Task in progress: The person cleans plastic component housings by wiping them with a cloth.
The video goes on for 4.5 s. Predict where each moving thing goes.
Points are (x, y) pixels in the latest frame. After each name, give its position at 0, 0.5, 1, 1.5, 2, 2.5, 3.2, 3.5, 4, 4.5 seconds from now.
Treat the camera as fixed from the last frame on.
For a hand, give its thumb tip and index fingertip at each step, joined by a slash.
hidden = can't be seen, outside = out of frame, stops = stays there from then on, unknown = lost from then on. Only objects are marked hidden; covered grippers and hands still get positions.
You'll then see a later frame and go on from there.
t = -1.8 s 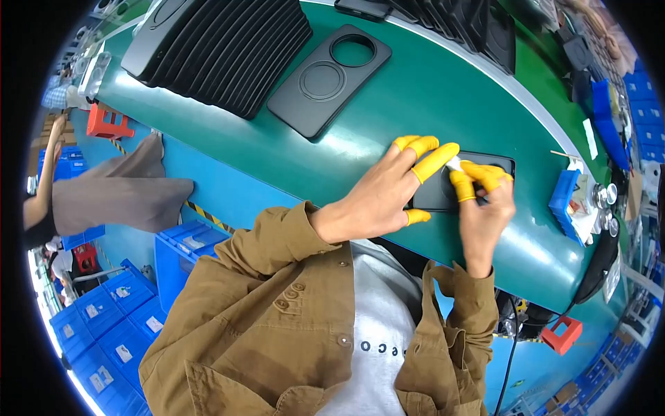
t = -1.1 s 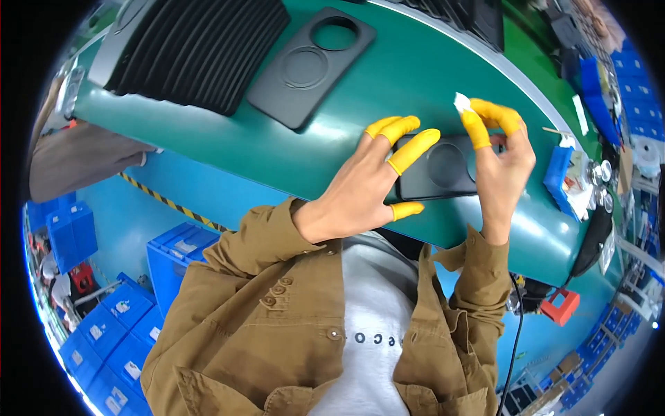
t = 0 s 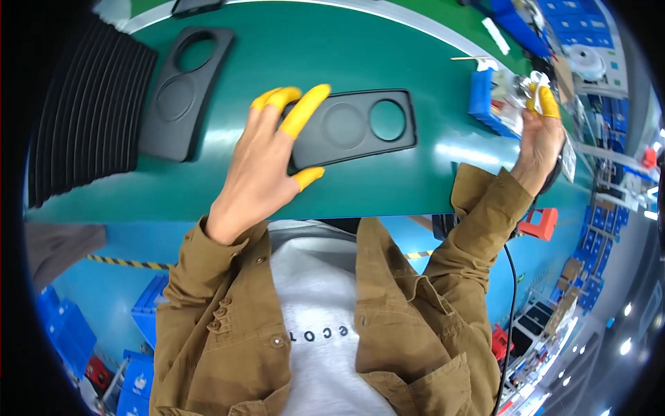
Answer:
small white cloth: (537, 81) (489, 88) (529, 76) (374, 100) (302, 129) (326, 125) (380, 129) (311, 157) (356, 153) (443, 141)
black phone case: (351, 127) (351, 126) (349, 132) (352, 131) (354, 132) (351, 132) (350, 134) (352, 134) (351, 132) (338, 144)
left hand: (309, 169)/(325, 92) (307, 173)/(317, 103) (300, 182)/(317, 110) (314, 184)/(303, 90) (313, 184)/(302, 89) (315, 185)/(306, 91) (313, 181)/(314, 95) (306, 183)/(307, 98) (300, 183)/(306, 103) (291, 139)/(289, 108)
right hand: (544, 94)/(540, 82) (506, 100)/(494, 81) (530, 89)/(538, 84) (379, 116)/(388, 105) (322, 133)/(322, 122) (339, 140)/(342, 127) (382, 140)/(388, 130) (327, 167)/(323, 153) (358, 164)/(366, 155) (441, 145)/(448, 138)

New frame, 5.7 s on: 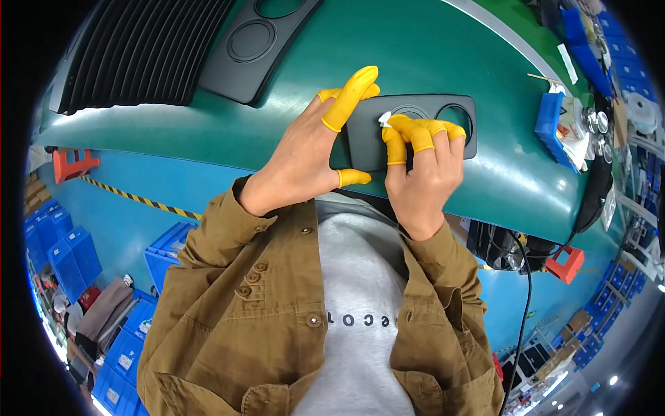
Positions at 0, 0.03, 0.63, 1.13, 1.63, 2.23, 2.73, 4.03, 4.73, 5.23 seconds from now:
small white cloth: (386, 119) (388, 120) (396, 116) (393, 135) (382, 146) (477, 119) (480, 131) (506, 135) stops
black phone case: (412, 130) (411, 130) (411, 130) (412, 129) (411, 124) (409, 123) (259, 30) stops
right hand: (403, 129)/(415, 120) (393, 137)/(408, 129) (407, 127)/(417, 121) (400, 145)/(407, 133) (385, 159)/(393, 151) (472, 128)/(482, 123) (478, 134)/(485, 129) outside outside outside

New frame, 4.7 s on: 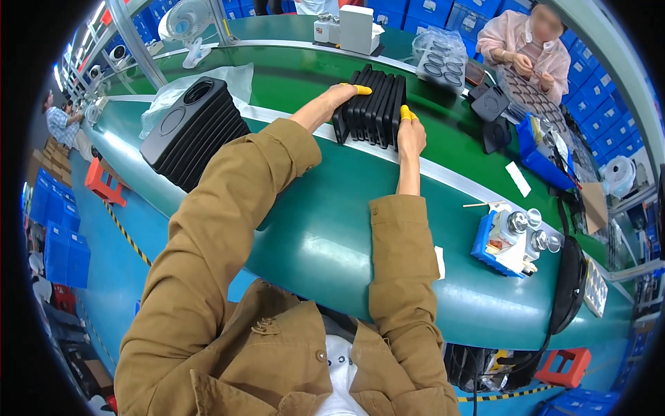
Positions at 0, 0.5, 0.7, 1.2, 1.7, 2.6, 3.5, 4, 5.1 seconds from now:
bundle of black phone cases: (372, 107) (388, 95) (386, 100) (349, 242) (343, 248) (349, 254) (355, 260) (358, 260) (365, 254)
left hand: (365, 91)/(366, 95) (391, 81)/(366, 57) (380, 74)/(373, 52) (325, 229)/(329, 207) (321, 206)/(325, 206) (367, 215)/(380, 187) (321, 299)/(338, 217) (301, 325)/(322, 260) (328, 302)/(359, 251)
right hand: (402, 112)/(405, 112) (427, 109)/(410, 100) (434, 118)/(413, 101) (390, 282)/(387, 265) (388, 271)/(396, 260) (368, 283)/(402, 255) (388, 273)/(411, 252) (391, 268)/(412, 249) (322, 319)/(405, 268)

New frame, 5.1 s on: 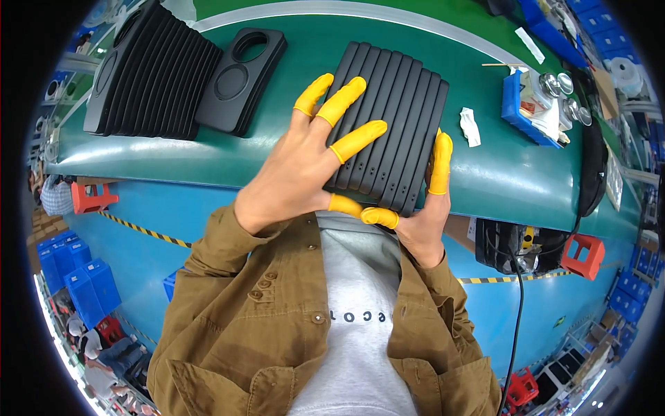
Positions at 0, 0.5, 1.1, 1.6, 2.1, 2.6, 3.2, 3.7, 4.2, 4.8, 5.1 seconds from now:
small white cloth: (470, 127) (470, 127) (454, 128) (552, 84) (426, 129) (397, 124) (372, 71) (364, 40) (425, 28) (433, 80) (430, 77)
bundle of black phone cases: (387, 125) (385, 122) (380, 120) (382, 109) (393, 114) (387, 112) (379, 113) (385, 115) (387, 112) (389, 124) (382, 132)
left hand: (354, 195)/(381, 120) (364, 209)/(369, 109) (375, 204)/(338, 111) (365, 195)/(411, 191) (371, 213)/(412, 211) (369, 214)/(404, 211) (373, 214)/(406, 207) (378, 219)/(409, 211) (377, 216)/(411, 208) (387, 147)/(415, 108) (424, 61)/(456, 60)
right hand: (353, 219)/(439, 135) (356, 205)/(436, 125) (455, 134)/(457, 124) (557, 94)/(565, 91) (429, 146)/(433, 127) (409, 134)/(407, 113) (390, 82)/(386, 65) (385, 42)/(379, 29) (435, 39)/(433, 28) (440, 93)/(443, 77) (437, 91)/(441, 76)

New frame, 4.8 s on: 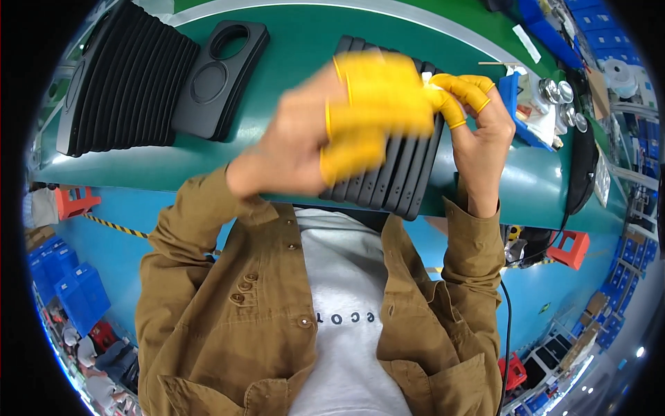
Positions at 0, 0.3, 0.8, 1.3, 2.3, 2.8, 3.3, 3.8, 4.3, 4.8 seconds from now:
small white cloth: (429, 81) (427, 79) (367, 119) (336, 152) (323, 254) (354, 259) (419, 169) (427, 149) (405, 174) (380, 135)
bundle of black phone cases: (384, 135) (373, 136) (368, 137) (387, 128) (383, 139) (381, 139) (375, 137) (374, 138) (376, 135) (369, 138)
left hand: (382, 160)/(413, 118) (421, 61)/(455, 62) (430, 78)/(450, 69) (423, 72)/(438, 62) (442, 87)/(454, 71) (445, 86)/(457, 72) (438, 88)/(450, 74) (437, 85)/(455, 70) (436, 84)/(450, 70) (427, 85)/(442, 67)
right hand: (436, 95)/(440, 79) (433, 94)/(439, 78) (388, 139)/(388, 123) (358, 170)/(352, 159) (348, 269)/(333, 254) (370, 272)/(364, 262) (421, 184)/(427, 167) (429, 161)/(433, 144) (405, 194)/(419, 180) (394, 155)/(395, 135)

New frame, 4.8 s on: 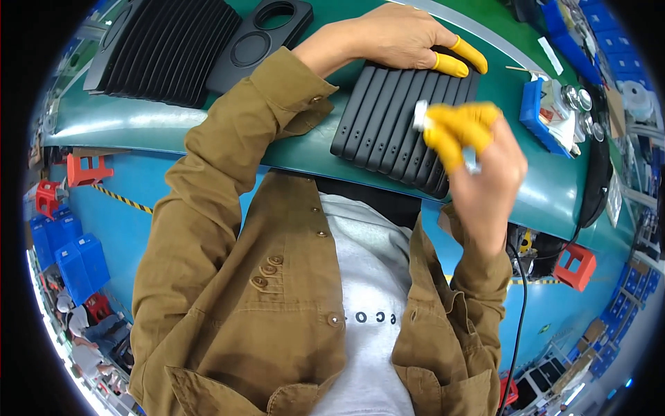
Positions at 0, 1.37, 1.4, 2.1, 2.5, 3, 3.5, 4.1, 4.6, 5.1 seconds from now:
small white cloth: (422, 115) hidden hidden hidden hidden hidden (491, 57) (429, 14) outside (506, 34)
bundle of black phone cases: (405, 122) (416, 115) (416, 115) (423, 118) (457, 55) (458, 52) (457, 37) (453, 34) (459, 41) (460, 41)
left hand: (467, 78)/(480, 66) (383, 91)/(372, 66) (386, 101)/(375, 71) (399, 129)/(380, 69) (434, 79)/(406, 9) (472, 147)/outside (469, 119)/outside (473, 117)/outside (472, 122)/outside (468, 125)/outside
right hand: (432, 137)/(437, 116) (456, 155)/(460, 140) (454, 155)/(459, 140) (455, 155)/(461, 142) (462, 126)/(486, 114) (453, 125)/(473, 115) (494, 72)/(502, 48) (455, 29)/(453, 8) outside (516, 49)/(523, 30)

